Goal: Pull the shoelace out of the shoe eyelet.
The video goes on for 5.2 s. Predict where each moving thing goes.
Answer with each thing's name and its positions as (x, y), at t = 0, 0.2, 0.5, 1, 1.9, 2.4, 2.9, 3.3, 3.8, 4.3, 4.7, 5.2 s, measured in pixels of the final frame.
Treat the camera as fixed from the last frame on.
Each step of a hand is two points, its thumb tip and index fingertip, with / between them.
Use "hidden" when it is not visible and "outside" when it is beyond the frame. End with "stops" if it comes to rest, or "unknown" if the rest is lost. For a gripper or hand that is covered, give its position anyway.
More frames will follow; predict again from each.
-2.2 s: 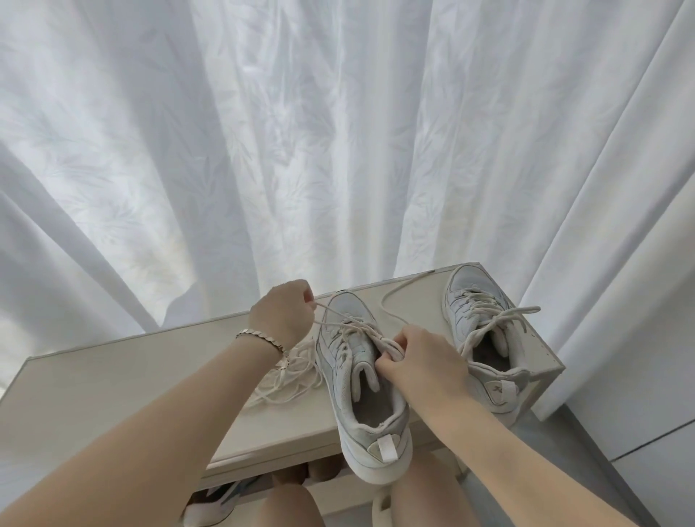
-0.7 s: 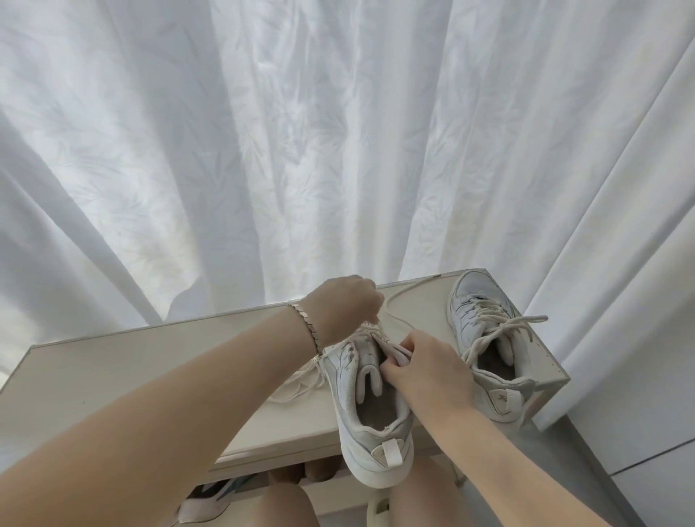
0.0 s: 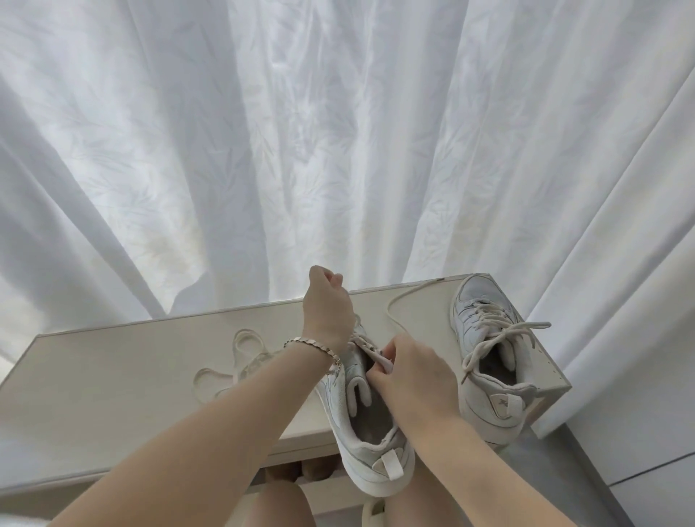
white and grey sneaker: (364, 400) (365, 392) (382, 390) (384, 394) (381, 391) (383, 387) (384, 386) (389, 387) (389, 388) (388, 390) (386, 389) (381, 383)
off-white shoelace: (359, 337) (345, 349) (391, 334) (389, 343) (390, 343) (396, 338) (431, 308) (486, 301) (427, 336) (412, 344) (436, 343) (384, 335)
left hand: (330, 276)/(337, 279) (300, 262)/(304, 262) (376, 322)/(375, 333) (398, 352)/(387, 342) (369, 343)/(383, 333) (369, 348)/(378, 340) (372, 342)/(378, 336) (378, 343)/(386, 334) (377, 343)/(384, 334) (374, 343)/(383, 337) (376, 340)/(385, 335) (367, 343)/(371, 342)
right hand: (375, 350)/(383, 350) (398, 353)/(407, 357) (412, 354)/(420, 361) (390, 346)/(375, 317) (404, 338)/(388, 327) (405, 354)/(419, 349) (477, 228)/(487, 259) (554, 210)/(611, 247) (438, 297)/(437, 280) (408, 346)/(411, 341) (490, 329)/(487, 329) (406, 364)/(404, 358)

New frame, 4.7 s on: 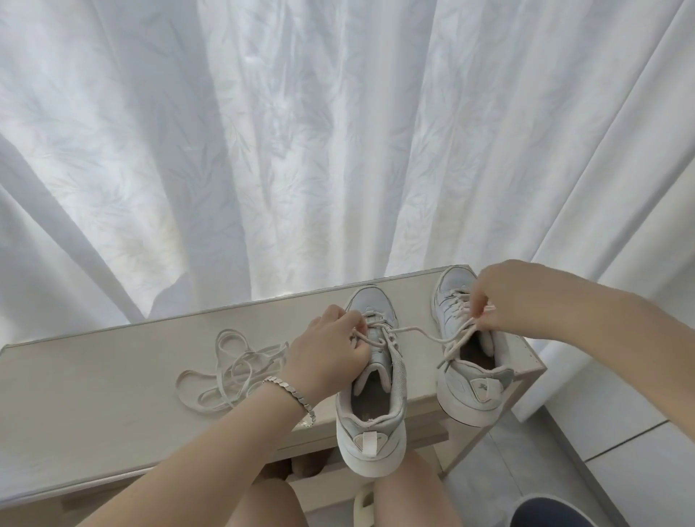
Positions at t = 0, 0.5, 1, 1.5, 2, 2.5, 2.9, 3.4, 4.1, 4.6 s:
white and grey sneaker: (371, 380) (365, 375) (363, 373) (360, 373) (363, 375) (363, 374) (364, 375) (359, 375) (350, 388) (351, 386)
off-white shoelace: (418, 332) (368, 327) (337, 319) (317, 331) (366, 321) (366, 322) (362, 322) (305, 340) (350, 327) (367, 322)
left hand: (360, 333)/(368, 328) (351, 336)/(354, 335) (342, 284)/(311, 293) (295, 314)/(272, 334) (370, 334)/(358, 330) (351, 324)/(351, 326) (354, 335)/(349, 346) (250, 315)/(248, 319) (341, 327)/(345, 313) (342, 325)/(346, 318)
right hand: (468, 317)/(465, 317) (389, 354)/(387, 350) (387, 342)/(395, 343) (383, 343)/(390, 346) (380, 341)/(388, 343) (383, 344)/(390, 346) (382, 346)/(390, 349) (379, 344)/(388, 346) (348, 325)/(346, 324) (378, 300)/(381, 317)

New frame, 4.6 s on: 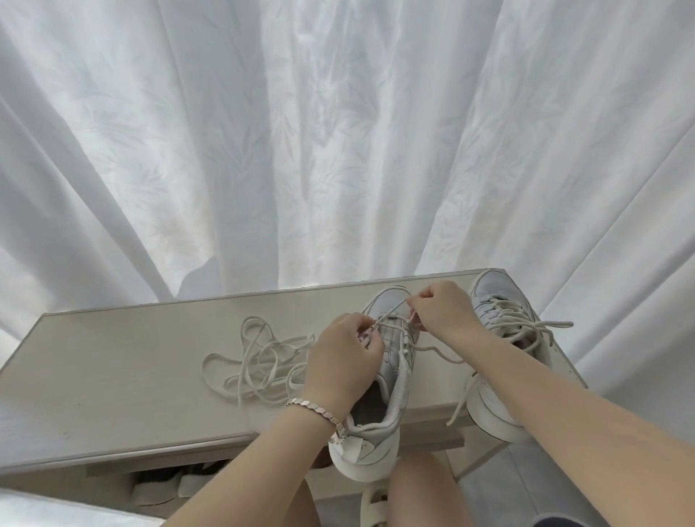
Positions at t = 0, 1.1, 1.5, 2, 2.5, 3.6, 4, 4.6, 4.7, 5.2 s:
white and grey sneaker: (378, 386) (383, 387) (385, 385) (384, 388) (384, 387) (388, 390) (388, 386) (375, 386) (376, 387) (408, 384)
off-white shoelace: (396, 322) (391, 329) (435, 305) (387, 328) (422, 313) (417, 338) (438, 342) (394, 330) (393, 333) (400, 314)
left hand: (373, 322)/(376, 316) (377, 325)/(376, 317) (378, 324)/(377, 317) (377, 325)/(374, 319) (379, 326)/(377, 319) (374, 325)/(378, 321) (375, 328)/(384, 315) (380, 329)/(387, 331) (383, 325)/(383, 328) (364, 293)/(362, 299)
right hand: (410, 300)/(412, 318) (380, 322)/(375, 316) (480, 259)/(476, 261) (374, 317)/(377, 311) (454, 274)/(456, 272) (398, 277)/(401, 290) (438, 283)/(431, 284) (392, 338)/(404, 352) (376, 355)/(394, 346) (437, 337)/(442, 344)

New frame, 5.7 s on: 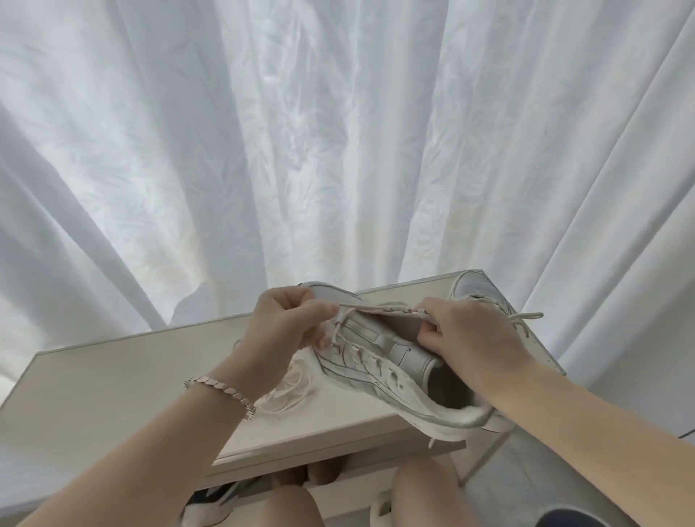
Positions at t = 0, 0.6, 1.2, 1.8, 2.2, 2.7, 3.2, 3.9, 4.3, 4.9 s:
white and grey sneaker: (393, 364) (396, 366) (412, 381) (412, 396) (414, 391) (413, 410) (412, 411) (425, 408) (397, 395) (390, 393)
off-white shoelace: (350, 311) (324, 312) (306, 301) (368, 336) (340, 306) (357, 369) (358, 366) (396, 338) (388, 334) (378, 335)
left hand: (350, 309)/(304, 325) (319, 313)/(277, 326) (268, 289)/(232, 320) (388, 340)/(370, 332) (298, 285)/(296, 301) (387, 358)/(375, 340) (389, 338)/(369, 344) (407, 326)/(392, 332) (381, 323)/(371, 329) (367, 326)/(367, 329)
right hand: (419, 311)/(420, 317) (423, 314)/(432, 320) (452, 338)/(466, 340) (441, 387)/(450, 380) (439, 341)/(449, 351) (435, 374)/(446, 386) (438, 368)/(446, 386) (436, 360)/(451, 371) (406, 340)/(413, 352) (374, 344)/(374, 331)

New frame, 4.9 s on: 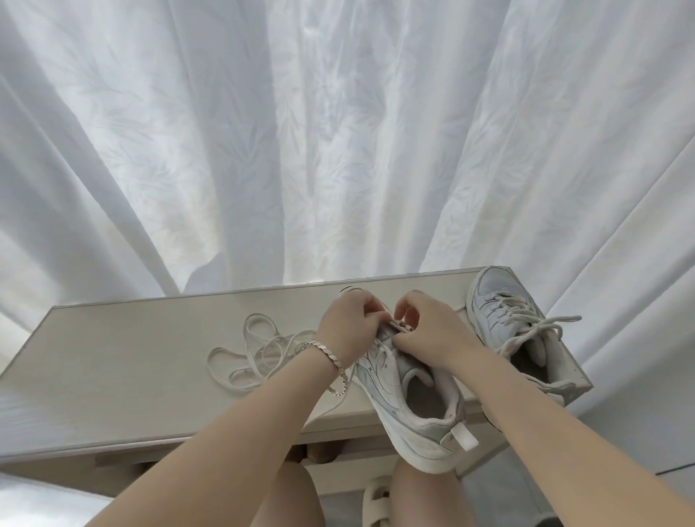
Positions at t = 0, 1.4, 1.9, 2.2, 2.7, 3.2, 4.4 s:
off-white shoelace: (397, 325) (409, 333) (412, 331) (410, 331) (395, 342) (392, 334) (387, 320)
left hand: (385, 314)/(386, 317) (398, 318)/(391, 320) (428, 339)/(402, 305) (433, 344)/(403, 306) (403, 337)/(396, 326) (392, 316)/(382, 322) (435, 353)/(389, 315)
right hand: (392, 333)/(394, 320) (401, 334)/(413, 332) (403, 327)/(410, 340) (406, 330)/(403, 331) (390, 348)/(396, 349) (393, 340)/(396, 335) (379, 312)/(390, 319)

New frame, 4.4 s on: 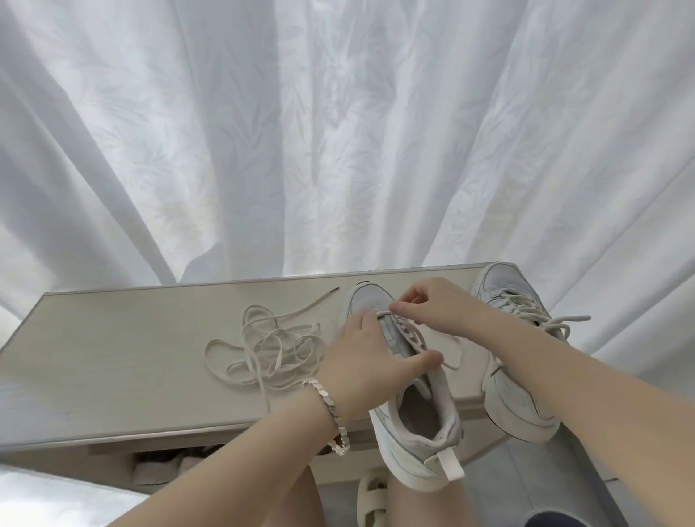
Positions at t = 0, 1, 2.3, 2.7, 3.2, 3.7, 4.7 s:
white and grey sneaker: (402, 386) (384, 398) stops
off-white shoelace: (391, 315) (440, 319) (420, 311) (429, 293) (440, 294) (412, 328) (405, 327)
left hand: (441, 351)/(392, 311) (416, 365)/(413, 318) (414, 363)/(406, 315) (416, 361)/(403, 312) (410, 358)/(405, 312) (418, 359)/(404, 312) (415, 362)/(407, 316)
right hand: (383, 307)/(394, 314) (411, 276)/(419, 280) (422, 289)/(424, 287) (427, 248)/(429, 264) (462, 278)/(454, 257) (404, 328)/(403, 316) (398, 319)/(403, 314)

